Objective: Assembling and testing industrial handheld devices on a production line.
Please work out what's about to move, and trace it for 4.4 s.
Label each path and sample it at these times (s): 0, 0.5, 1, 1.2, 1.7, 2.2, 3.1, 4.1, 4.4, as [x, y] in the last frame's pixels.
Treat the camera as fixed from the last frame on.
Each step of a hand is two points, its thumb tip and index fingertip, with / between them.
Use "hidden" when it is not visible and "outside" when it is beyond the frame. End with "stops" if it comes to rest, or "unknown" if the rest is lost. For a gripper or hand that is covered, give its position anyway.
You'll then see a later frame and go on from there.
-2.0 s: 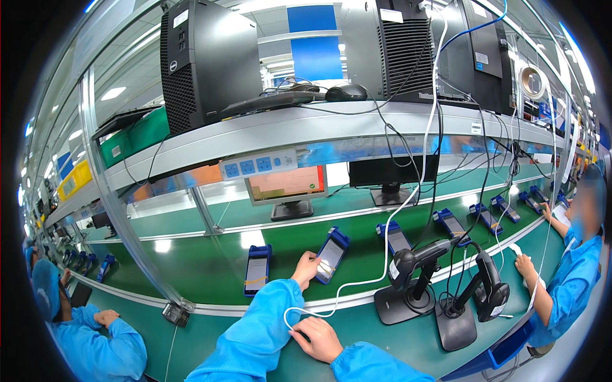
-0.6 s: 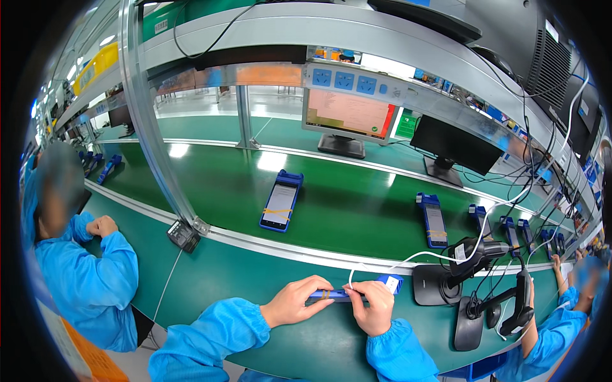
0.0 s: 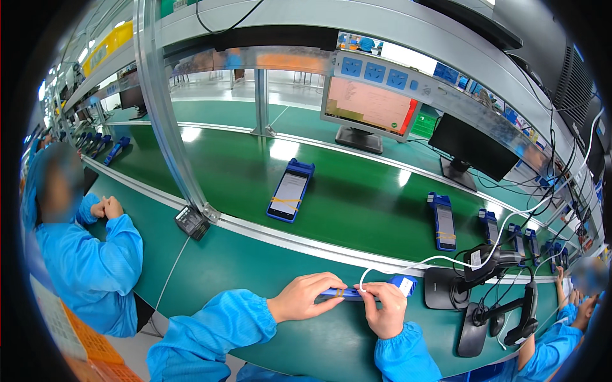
blue handheld terminal: [363, 291] [363, 289] [359, 290] [360, 289] [358, 290] [364, 289] [401, 277] [376, 284] [373, 283]
white USB cable: [426, 261] [424, 257] [425, 257] [426, 254] [422, 258] [426, 255] [439, 244] [430, 247] [429, 246]
left hand: [340, 301]/[343, 288] [337, 300]/[342, 285] [337, 303]/[336, 285] [339, 300]/[336, 282] [334, 299]/[336, 285] [336, 300]/[339, 284] [328, 288]/[334, 274] [331, 291]/[337, 276] [335, 294]/[343, 277]
right hand: [360, 292]/[362, 289] [359, 289]/[361, 286] [343, 293]/[353, 281] [347, 291]/[357, 278] [337, 296]/[355, 280] [342, 294]/[360, 279] [378, 277]/[396, 262] [351, 290]/[369, 273] [349, 290]/[366, 270]

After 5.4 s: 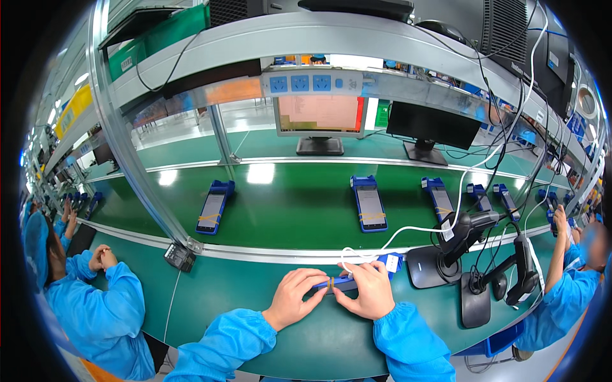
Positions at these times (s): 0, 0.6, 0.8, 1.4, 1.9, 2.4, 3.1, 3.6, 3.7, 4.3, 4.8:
blue handheld terminal: [352, 277] [352, 277] [349, 275] [353, 275] [356, 277] [359, 276] [345, 257] [280, 207] [275, 206] [253, 209] [253, 209]
blue handheld terminal: [368, 203] [368, 203] [368, 203] [368, 203] [368, 203] [368, 203] [368, 203] [368, 203] [368, 203] [360, 204] [373, 215]
white USB cable: [398, 230] [400, 231] [398, 229] [398, 230] [401, 232] [403, 235] [391, 245] [378, 241] [376, 241] [373, 244] [380, 244]
left hand: [325, 291]/[326, 279] [325, 290]/[325, 280] [324, 290]/[324, 279] [332, 292]/[332, 273] [340, 291]/[338, 275] [341, 289]/[340, 276] [324, 268]/[319, 256] [271, 212]/[266, 212] [268, 211]/[262, 210] [313, 213]/[304, 208] [315, 213]/[316, 210]
right hand: [338, 290]/[342, 264] [338, 288]/[344, 264] [338, 288]/[343, 265] [337, 285]/[343, 262] [344, 278]/[351, 274] [349, 275]/[352, 275] [330, 290]/[336, 289] [318, 290]/[325, 288] stops

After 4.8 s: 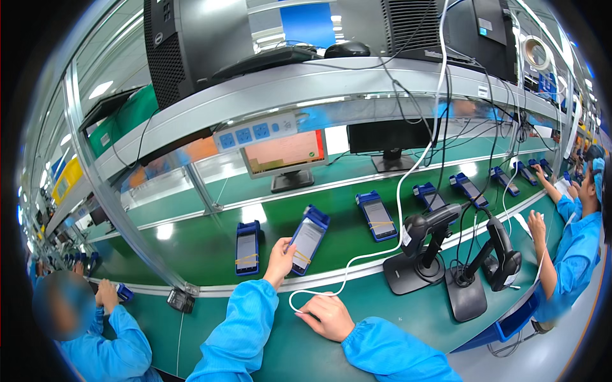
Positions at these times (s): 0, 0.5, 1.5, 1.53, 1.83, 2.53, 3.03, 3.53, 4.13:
blue handheld terminal: [308, 240] [301, 288] [299, 305] [298, 304] [296, 302] [293, 304] [306, 303] [345, 277] [345, 280]
white USB cable: [351, 262] [370, 260] [360, 255] [360, 254] [361, 255] [360, 254] [363, 249] [375, 234] [374, 236]
left hand: [294, 245]/[295, 241] [305, 303]/[306, 288] [313, 319]/[308, 308] [312, 319]/[307, 308] [309, 317]/[304, 308] [302, 313]/[300, 306] [272, 294]/[283, 297] stops
right hand: [300, 315]/[305, 312] [306, 313]/[308, 309] [319, 307]/[321, 305] [320, 307]/[321, 305] [319, 305]/[321, 302] [307, 311]/[313, 299] [304, 318]/[313, 297] [336, 288]/[349, 267] [336, 290]/[348, 269]

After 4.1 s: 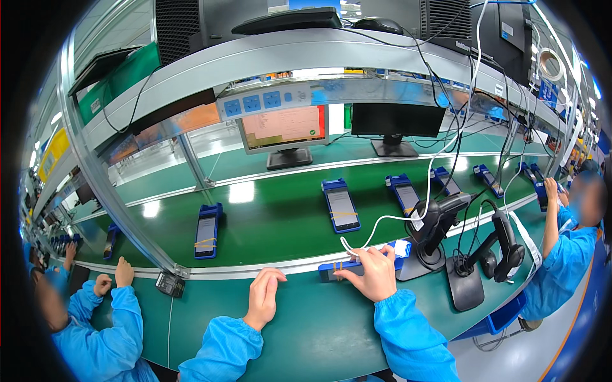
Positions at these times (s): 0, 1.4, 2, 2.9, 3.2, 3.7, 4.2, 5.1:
blue handheld terminal: [363, 264] [343, 286] [335, 301] [322, 318] [320, 316] [317, 316] [315, 317] [243, 242]
blue handheld terminal: [339, 205] [324, 208] [320, 225] [318, 274] stops
white USB cable: [379, 220] [355, 234] [354, 239] [357, 257] [358, 255] [361, 256] [363, 256] [362, 224]
left hand: [274, 277]/[282, 282] [322, 218]/[311, 221] [301, 231]/[297, 228] [298, 289]/[298, 273] [295, 318]/[302, 297] [314, 328]/[311, 317] [315, 327]/[316, 315] [234, 262]/[238, 255]
right hand: [337, 274]/[350, 252] [302, 303]/[311, 281] [296, 312]/[307, 290] [296, 318]/[305, 315] [305, 318]/[310, 314] [309, 320]/[314, 316] [310, 319]/[312, 315] [308, 266]/[317, 267]

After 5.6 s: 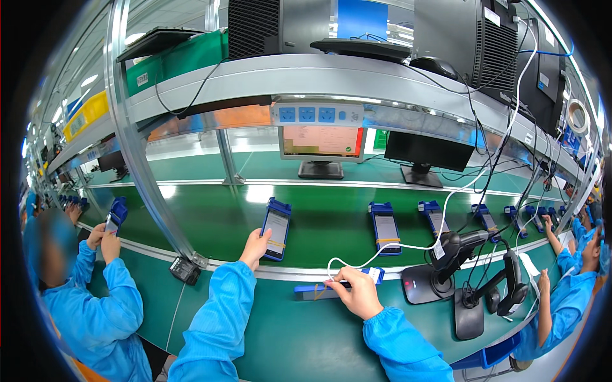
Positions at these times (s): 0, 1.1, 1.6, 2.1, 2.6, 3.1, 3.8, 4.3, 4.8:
blue handheld terminal: [337, 286] [340, 287] [366, 286] [387, 280] [355, 297] [343, 305] [335, 318] [333, 327] [336, 329]
blue handheld terminal: [384, 228] [384, 228] [384, 228] [384, 228] [384, 228] [363, 229] [360, 248] [344, 289] [345, 291]
white USB cable: [387, 246] [392, 249] [401, 245] [407, 243] [392, 249] [379, 257] [373, 267] [374, 273] [381, 276]
left hand: [270, 228]/[274, 231] [304, 268]/[311, 269] [298, 265]/[306, 269] [299, 268]/[305, 272] [319, 255]/[319, 252] [349, 235]/[338, 233] [328, 248]/[327, 241] [316, 293]/[320, 283] [319, 301]/[324, 285]
right hand: [327, 283]/[336, 282] [316, 296]/[333, 278] [343, 296]/[358, 279] [364, 286]/[382, 275] [331, 308]/[347, 294] [317, 318]/[333, 302] [308, 329]/[328, 317] [305, 336]/[324, 330] [309, 333]/[323, 333]

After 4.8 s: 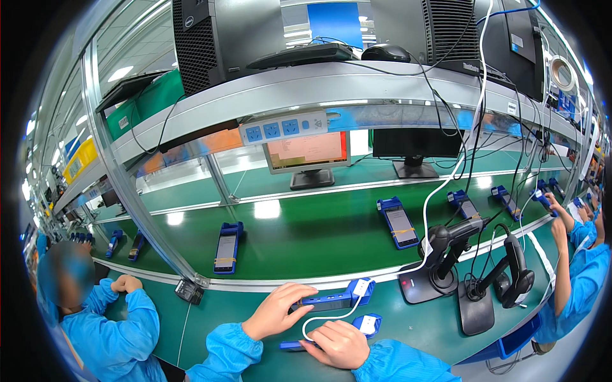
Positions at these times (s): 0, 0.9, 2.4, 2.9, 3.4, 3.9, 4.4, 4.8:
blue handheld terminal: [330, 337] [328, 333] [322, 340] [250, 278] [260, 249] [259, 247] [248, 247] [248, 247]
white USB cable: [370, 280] [376, 285] [389, 274] [380, 251] [373, 251] [367, 252] [377, 253] [382, 254]
left hand: [312, 310]/[316, 294] [320, 357]/[319, 344] [328, 348]/[331, 334] [246, 299]/[250, 285] [263, 250]/[264, 249] [258, 249]/[251, 243] [299, 277]/[296, 263] [300, 280]/[302, 270]
right hand: [303, 342]/[316, 341] [314, 339]/[317, 336] [335, 322]/[342, 326] [323, 289]/[333, 288] [317, 297]/[326, 294] [314, 299]/[323, 297] [318, 304]/[323, 294] [316, 313]/[329, 295]

